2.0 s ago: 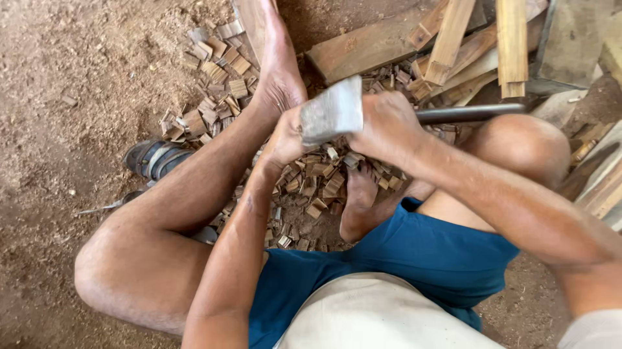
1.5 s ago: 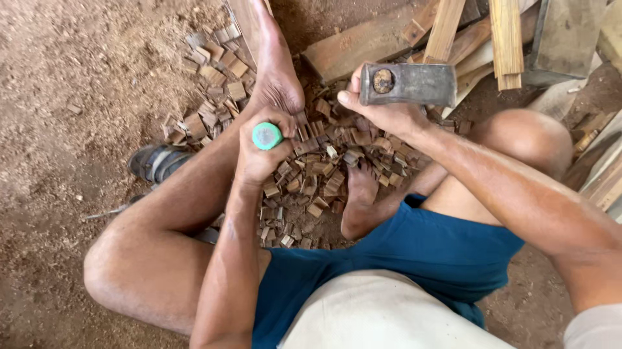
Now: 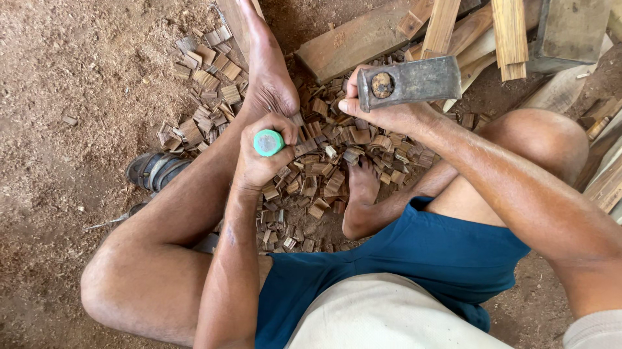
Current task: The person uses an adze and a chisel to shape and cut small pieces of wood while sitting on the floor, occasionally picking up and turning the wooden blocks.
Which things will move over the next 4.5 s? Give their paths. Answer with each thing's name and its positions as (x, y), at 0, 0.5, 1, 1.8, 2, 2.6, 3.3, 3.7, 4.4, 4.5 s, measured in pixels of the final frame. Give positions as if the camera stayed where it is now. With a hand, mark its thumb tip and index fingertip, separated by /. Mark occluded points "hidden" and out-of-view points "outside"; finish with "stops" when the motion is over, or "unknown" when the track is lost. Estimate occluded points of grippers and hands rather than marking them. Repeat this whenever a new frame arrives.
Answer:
steel adze with dark handle: (405, 82) (390, 107) (362, 114) (438, 136) (469, 94) (445, 63) (426, 67) (372, 117) (349, 116) (396, 133)
green-handled chisel: (268, 142) (271, 138) (287, 145) (288, 130) (259, 142) (274, 141) (273, 138) (282, 139) hidden hidden
left hand: (290, 152)/(287, 140) (293, 147)/(291, 137) (315, 143)/(312, 123) (316, 148)/(312, 133) (293, 147)/(285, 137) (297, 152)/(294, 140) (295, 149)/(292, 137) (313, 146)/(310, 127) (314, 138)/(312, 127) (317, 141)/(310, 128)
right hand: (342, 105)/(353, 99) (338, 122)/(349, 114) (351, 110)/(344, 109) (361, 114)/(367, 94) (359, 106)/(367, 82) (353, 115)/(358, 94) (345, 127)/(346, 110) (332, 127)/(326, 111) (337, 119)/(339, 107) (345, 121)/(348, 111)

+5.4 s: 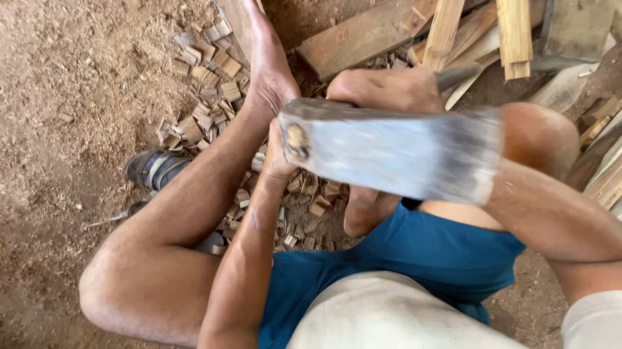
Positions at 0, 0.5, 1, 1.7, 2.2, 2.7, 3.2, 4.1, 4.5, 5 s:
steel adze with dark handle: (389, 148) (386, 155) (416, 110) (472, 126) (447, 108) (457, 137) (459, 128) (463, 129) (459, 131) (448, 140)
green-handled chisel: hidden hidden (266, 124) (373, 92) (465, 68) (433, 81) (432, 75) (440, 76) (439, 82) (423, 86)
notched wooden slat: (259, 8) (259, 8) (259, 8) (259, 8) (259, 8) (255, 50) (259, 26) (213, 41) (208, 51) (224, 37)
left hand: (318, 130)/(316, 118) (312, 133)/(316, 118) (291, 132)/(284, 119) (401, 98)/(381, 66) (494, 81)/(464, 35) (282, 50)/(287, 57) (303, 88)/(267, 66) (245, 82)/(252, 57) (269, 70)/(254, 62) (280, 90)/(244, 70)
right hand: (338, 127)/(343, 117) (324, 130)/(335, 125) (353, 122)/(355, 106) (406, 120)/(407, 95) (382, 102)/(380, 92) (395, 111)/(394, 108) (394, 100)/(392, 102) (398, 100)/(393, 99) (396, 102)/(394, 101) (383, 110)/(382, 108)

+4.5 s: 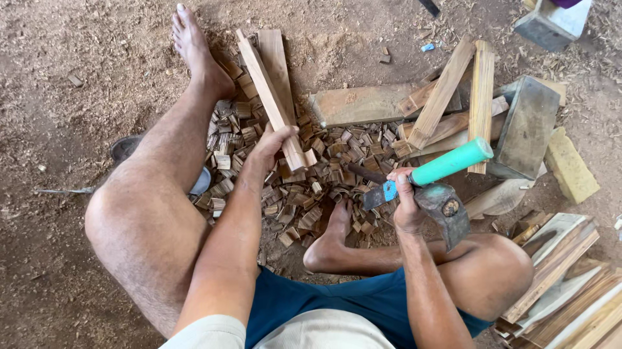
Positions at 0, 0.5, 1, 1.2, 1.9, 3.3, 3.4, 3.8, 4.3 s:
steel adze with dark handle: (445, 208) (437, 213) (432, 211) (431, 213) (431, 212) (420, 193) (414, 183) (432, 193) (454, 196)
green-handled chisel: (434, 171) (424, 170) (419, 165) (418, 167) (416, 167) (399, 148) (383, 148) (381, 130) (356, 128)
notched wooden slat: (269, 97) (282, 93) (288, 82) (292, 87) (285, 81) (312, 71) stops
left hand: (296, 128)/(281, 120) (294, 147)/(269, 123) (295, 135)/(276, 113) (304, 142)/(279, 129) (303, 130)/(277, 121) (349, 140)/(355, 115) (375, 161)/(392, 128) (406, 149)/(389, 103) (377, 145)/(370, 122)
right hand: (402, 176)/(399, 176) (392, 179)/(390, 178) (386, 176)/(384, 176) (384, 178)/(382, 178) (382, 178)/(383, 177) (374, 172)/(373, 171) (367, 172)/(368, 167) (380, 177)/(382, 163) (407, 166)/(408, 169)

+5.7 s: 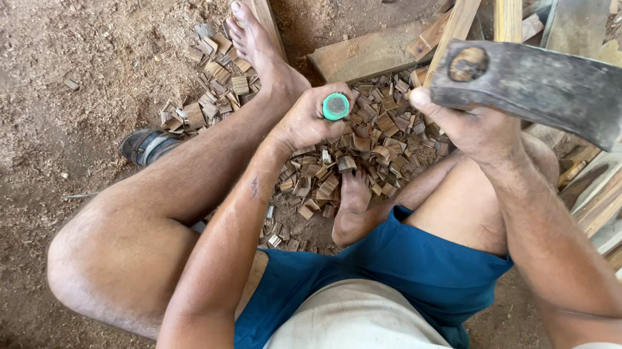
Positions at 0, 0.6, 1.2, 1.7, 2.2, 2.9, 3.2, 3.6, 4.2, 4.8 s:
steel adze with dark handle: (515, 85) (393, 85) (430, 89) (486, 45) (484, 25) (484, 32) (446, 83) (411, 90) (403, 91) (402, 68)
green-handled chisel: (335, 107) (323, 108) (326, 106) (334, 101) (339, 111) (332, 104) (329, 110) (322, 109) (321, 108) (312, 91)
left hand: (344, 127)/(351, 108) (338, 129)/(352, 101) (336, 126)/(344, 102) (343, 120)/(347, 101) (347, 127)/(353, 109) (342, 127)/(348, 109) (341, 131)/(349, 106) (342, 130)/(348, 104) (332, 131)/(349, 97) (336, 108)/(329, 92)
right hand: (423, 94)/(443, 93) (375, 108)/(365, 87) (373, 107)/(378, 88) (395, 77)/(407, 65) (418, 59)/(440, 59) (392, 74)/(404, 67) (374, 95)/(379, 80) (373, 105)/(372, 87) (357, 99)/(362, 99) (373, 88)/(377, 70)

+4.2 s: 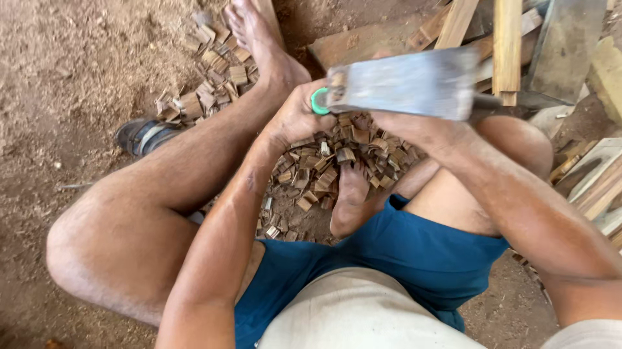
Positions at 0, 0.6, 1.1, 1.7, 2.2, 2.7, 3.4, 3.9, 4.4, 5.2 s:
steel adze with dark handle: (403, 85) (403, 62) (479, 19) (469, 22) (453, 26) (445, 32) (435, 32) (432, 36) (474, 75) (445, 73)
green-handled chisel: (320, 101) (311, 83) (336, 99) (336, 98) (334, 94) (336, 99) (336, 98) (332, 98) (328, 103) (325, 104)
left hand: (331, 124)/(348, 91) (335, 101)/(329, 85) (343, 117)/(351, 98) (340, 118)/(350, 98) (340, 117)/(349, 97) (343, 122)/(352, 103) (342, 122)/(350, 100) (337, 120)/(347, 99) (337, 126)/(347, 103) (336, 129)/(345, 101)
right hand: (358, 92)/(362, 92) (373, 81)/(378, 63) (398, 66)/(410, 66) (391, 72)/(402, 68) (382, 79)/(392, 67) (378, 85)/(386, 65) (373, 88)/(379, 68) (369, 90)/(376, 68) (386, 78)/(383, 65) (377, 79)/(376, 74)

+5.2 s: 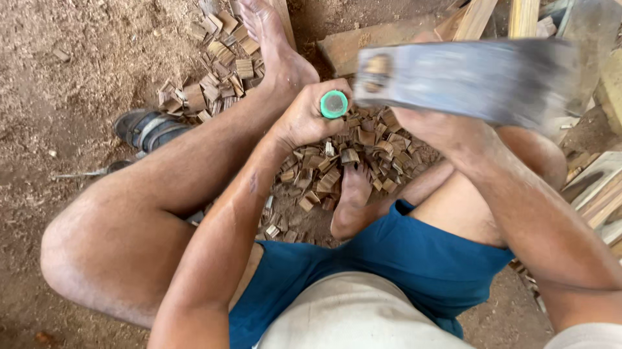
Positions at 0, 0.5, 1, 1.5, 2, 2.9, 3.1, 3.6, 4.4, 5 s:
steel adze with dark handle: (462, 80) (446, 104) (450, 94) (480, 69) (457, 78) (456, 86) (455, 88) (400, 110) (392, 116) (362, 107)
green-handled chisel: (333, 105) (333, 108) (322, 78) (341, 106) (340, 109) (341, 108) (339, 109) (332, 115) (331, 112) (321, 115)
left hand: (343, 131)/(354, 103) (341, 128)/(350, 107) (346, 94)/(338, 77) (353, 125)/(357, 106) (349, 127)/(354, 111) (349, 125)/(360, 108) (347, 127)/(353, 110) (362, 131)/(367, 110) (359, 131)/(362, 114) (353, 131)/(349, 115)
right hand: (390, 83)/(390, 79) (370, 100)/(366, 92) (371, 92)/(387, 75) (387, 98)/(405, 81) (377, 103)/(387, 78) (384, 104)/(394, 82) (384, 107)/(391, 85) (364, 116)/(363, 110) (370, 132)/(365, 117) (367, 117)/(357, 100)

